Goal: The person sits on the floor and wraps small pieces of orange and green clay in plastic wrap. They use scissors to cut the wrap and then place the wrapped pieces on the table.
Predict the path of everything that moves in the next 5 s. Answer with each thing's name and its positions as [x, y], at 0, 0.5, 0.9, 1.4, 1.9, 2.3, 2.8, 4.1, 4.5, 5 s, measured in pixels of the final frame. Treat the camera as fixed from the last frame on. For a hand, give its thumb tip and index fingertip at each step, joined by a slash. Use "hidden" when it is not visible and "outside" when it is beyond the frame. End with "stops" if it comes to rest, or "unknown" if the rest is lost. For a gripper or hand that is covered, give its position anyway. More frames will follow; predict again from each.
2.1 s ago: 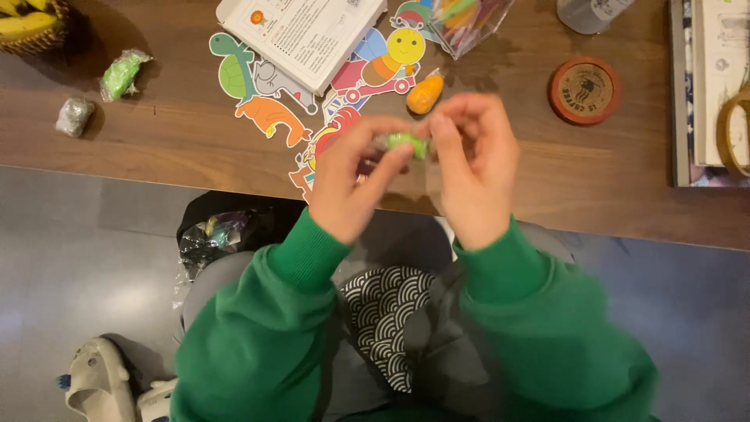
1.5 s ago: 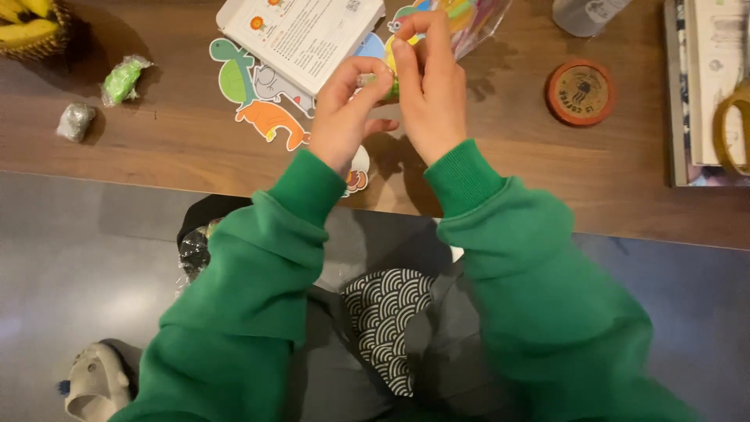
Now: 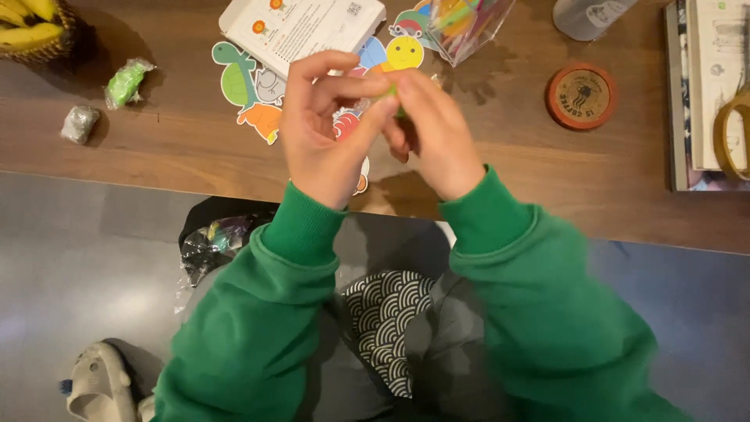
small green clay ball in plastic wrap: [400, 103] [421, 102] [421, 106] [404, 134] [383, 112] [405, 105] [430, 95] [393, 101] [413, 120] [437, 141]
left hand: [390, 99]/[351, 65] [396, 113]/[394, 92] [393, 115]/[402, 111] [394, 111]/[400, 111] [345, 79]/[352, 81] [334, 80]/[344, 82] [377, 104]/[385, 97] [389, 118]/[392, 96] [414, 155]/[414, 133] [301, 121]/[298, 120]
right hand: [399, 81]/[364, 86] [423, 76]/[398, 93] [425, 76]/[405, 109] [409, 78]/[402, 115] [380, 119]/[380, 99] [380, 109]/[403, 101] [397, 88]/[422, 94] [429, 84]/[415, 38] [482, 26]/[420, 94] [508, 35]/[512, 12]

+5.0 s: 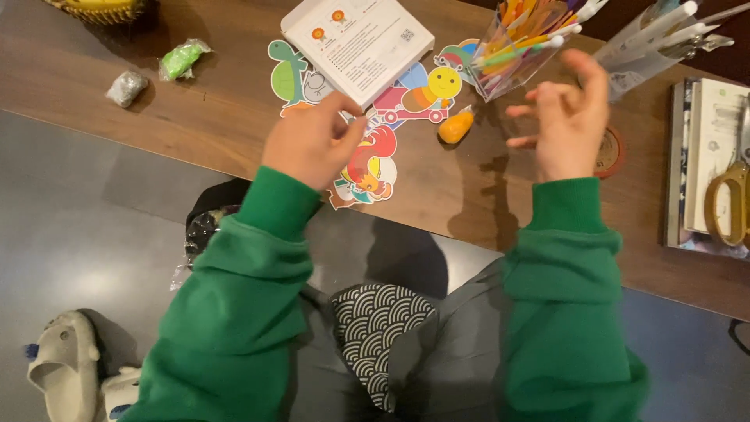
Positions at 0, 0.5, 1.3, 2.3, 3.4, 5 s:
small green clay ball in plastic wrap: [464, 166] [481, 189] [481, 189] [481, 189] hidden hidden
green clay in crinkled clear packet: [182, 60] [182, 60] [182, 60] [182, 60] [193, 49] [210, 39]
left hand: [360, 123]/[354, 121] [343, 148]/[335, 137] [358, 177]/[352, 158] [381, 198]/[371, 179] [204, 70]/[175, 34] [224, 60]/[208, 50]
right hand: [555, 83]/[561, 65] [478, 157]/[497, 124] [446, 96]/[454, 96] [557, 101]/[572, 136] [472, 146]/[465, 107] unknown

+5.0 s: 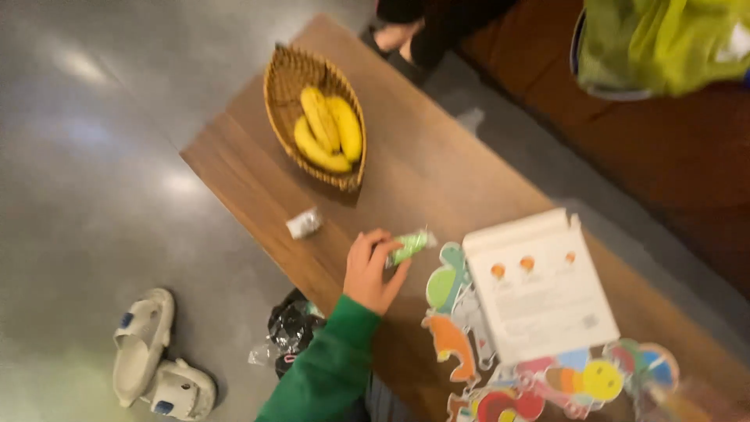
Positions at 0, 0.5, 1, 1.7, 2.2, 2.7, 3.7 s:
left hand: [407, 265]/[400, 249] outside outside outside outside outside outside

